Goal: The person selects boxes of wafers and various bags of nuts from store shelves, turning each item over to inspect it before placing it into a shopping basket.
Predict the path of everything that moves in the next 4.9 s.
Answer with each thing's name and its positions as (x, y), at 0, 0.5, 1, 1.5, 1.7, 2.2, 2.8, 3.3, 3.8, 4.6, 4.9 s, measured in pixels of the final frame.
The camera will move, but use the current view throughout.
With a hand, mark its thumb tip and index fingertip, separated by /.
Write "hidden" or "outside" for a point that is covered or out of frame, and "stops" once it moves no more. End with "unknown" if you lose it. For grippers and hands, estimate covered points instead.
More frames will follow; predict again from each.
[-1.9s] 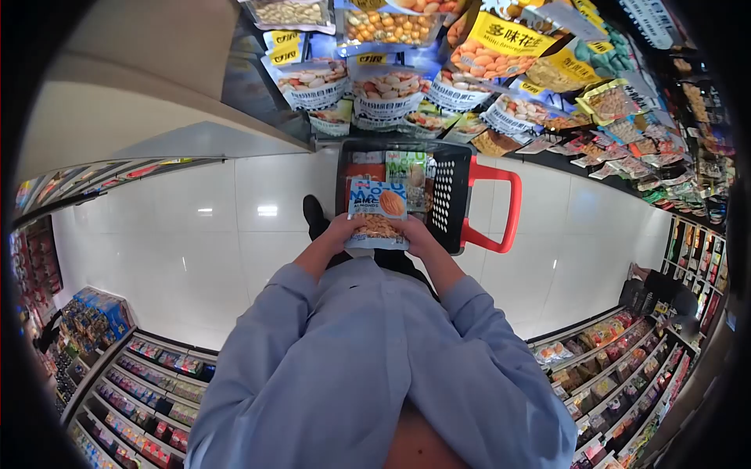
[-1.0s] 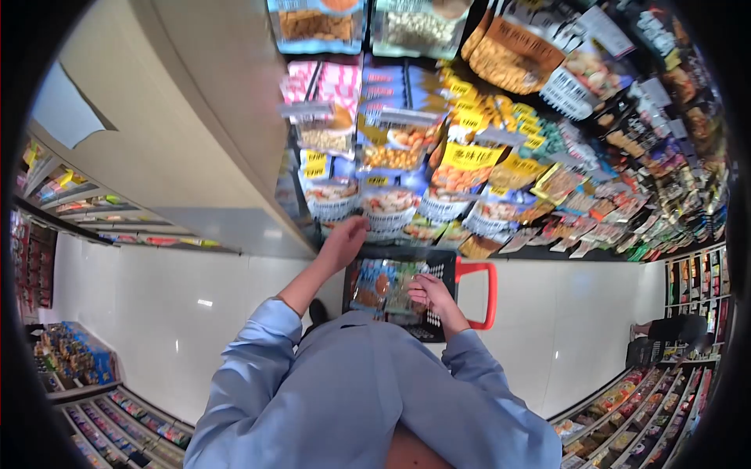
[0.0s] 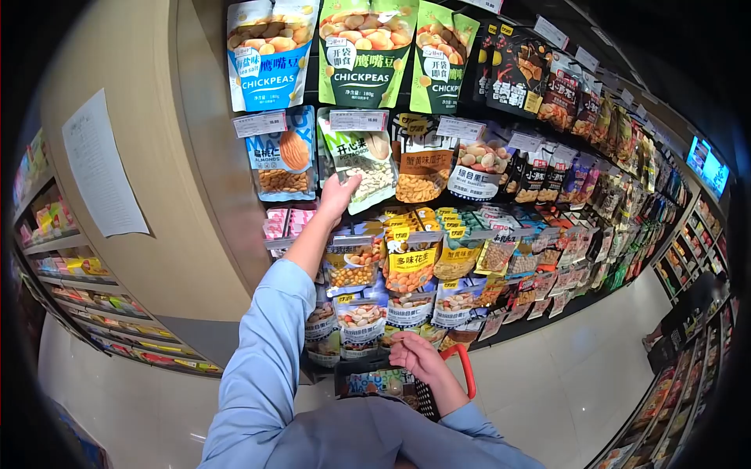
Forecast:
blue and gold Duocai peanut bag: (353, 263) (353, 263) (353, 263) (357, 265) (354, 274) (358, 322) (352, 309) (400, 315) (368, 341) (359, 397) (359, 391)
left hand: (360, 177)/(359, 174) (344, 174)/(349, 171) (338, 241)/(335, 235) (343, 272)/(339, 278) (333, 271)/(334, 277) (321, 318)/(330, 321) (352, 336)/(355, 329) (377, 331)/(373, 309) (371, 353)/(371, 349) (329, 397)/(331, 396) (331, 384)/(334, 380)
right hand: (408, 339)/(396, 337) (413, 317)/(402, 314) (425, 332)/(414, 330) (438, 345)/(429, 344) (428, 344)/(418, 343) (384, 331)/(378, 322) (355, 356)/(374, 317) (420, 327)/(413, 317) (369, 363)/(369, 358) (368, 410)/(372, 409) (377, 406)/(380, 406)

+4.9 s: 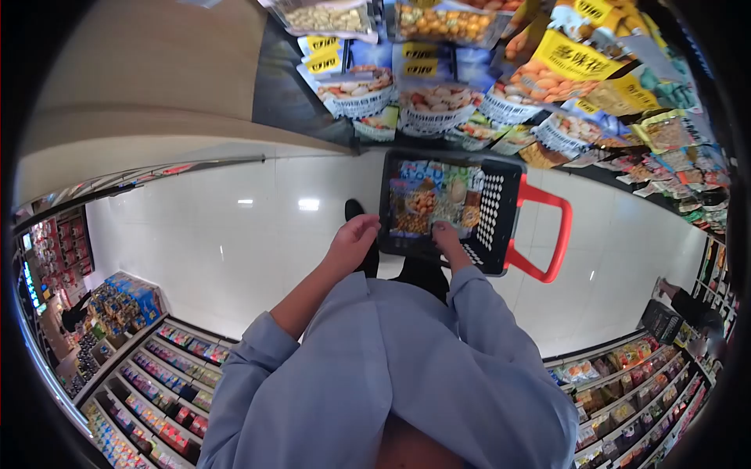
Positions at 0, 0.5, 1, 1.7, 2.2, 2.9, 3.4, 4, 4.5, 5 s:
pink and white cashew bag: (325, 14) outside (333, 7) (268, 65) (323, 230) (567, 271) (539, 248) (499, 243) (437, 252) (460, 226)
left hand: (374, 228)/(379, 217) outside (288, 9)/(293, 4) (225, 59)/(250, 47) (284, 267)/(304, 225) (486, 346)/(535, 316) (521, 290)/(528, 271) (487, 259)/(474, 221) (420, 273)/(411, 252) (422, 272)/(411, 258)
right hand: (431, 228)/(434, 224) (482, 225)/(477, 220) (477, 259)/(475, 255) (462, 195)/(453, 185) (405, 274)/(386, 258) (565, 304)/(552, 259) (580, 268)/(589, 223) (520, 265)/(508, 249) (452, 271)/(446, 261) (466, 242)/(469, 235)

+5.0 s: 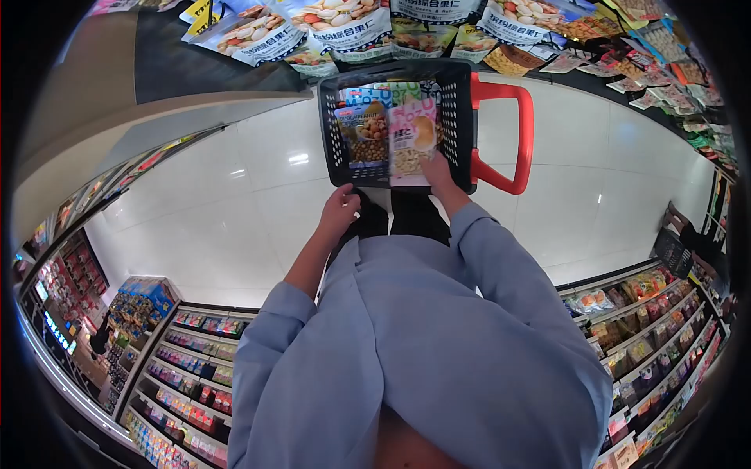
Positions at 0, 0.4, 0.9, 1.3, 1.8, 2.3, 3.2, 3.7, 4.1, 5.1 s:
pink and white cashew bag: (413, 143) (420, 129) (415, 140) (415, 140) (415, 140) (415, 140) (415, 140) (415, 140) (415, 140) hidden
yellow multi-flavored peanut bag: outside outside outside outside outside (281, 171) (239, 212) (248, 171) (343, 135) (422, 146)
left hand: (359, 199)/(350, 185) (351, 205)/(345, 197) (382, 122)/(382, 101) outside outside (174, 232)/(195, 182) (196, 319)/(140, 257) (173, 269)/(194, 245) (271, 296)/(277, 272) (379, 179)/(369, 163)
right hand: (420, 159)/(425, 151) (442, 150)/(446, 140) (457, 157)/(452, 148) (488, 181)/(479, 171) (508, 153)/(493, 144) (346, 229)/(330, 199) (256, 314)/(236, 237) (266, 279)/(257, 221) (312, 258)/(321, 188) (441, 152)/(440, 151)

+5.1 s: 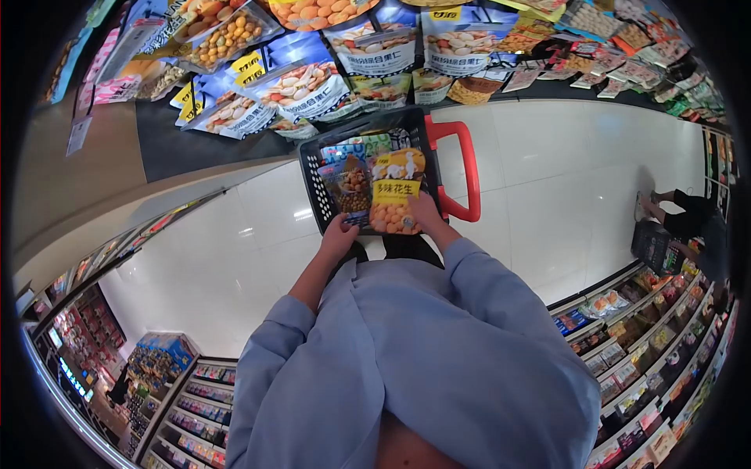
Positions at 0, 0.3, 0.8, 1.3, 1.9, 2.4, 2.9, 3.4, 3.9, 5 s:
green and yellow broad bean bag: outside outside outside outside outside (409, 126) (252, 225) (210, 266) (205, 292) (290, 270)
left hand: (355, 229)/(346, 216) (336, 245)/(331, 239) (351, 209)/(352, 201) outside outside (357, 178)/(375, 147) (209, 294)/(223, 266) (213, 355)/(194, 320) (182, 356)/(179, 332) (266, 375)/(231, 345)
right hand: (408, 195)/(408, 195) (408, 180)/(412, 177) (399, 154)/(401, 142) (492, 23)/(486, 15) (511, 106)/(503, 96) (477, 159)/(455, 159) (266, 292)/(260, 254) (205, 352)/(196, 298) (210, 361)/(197, 322) (317, 327)/(263, 266)

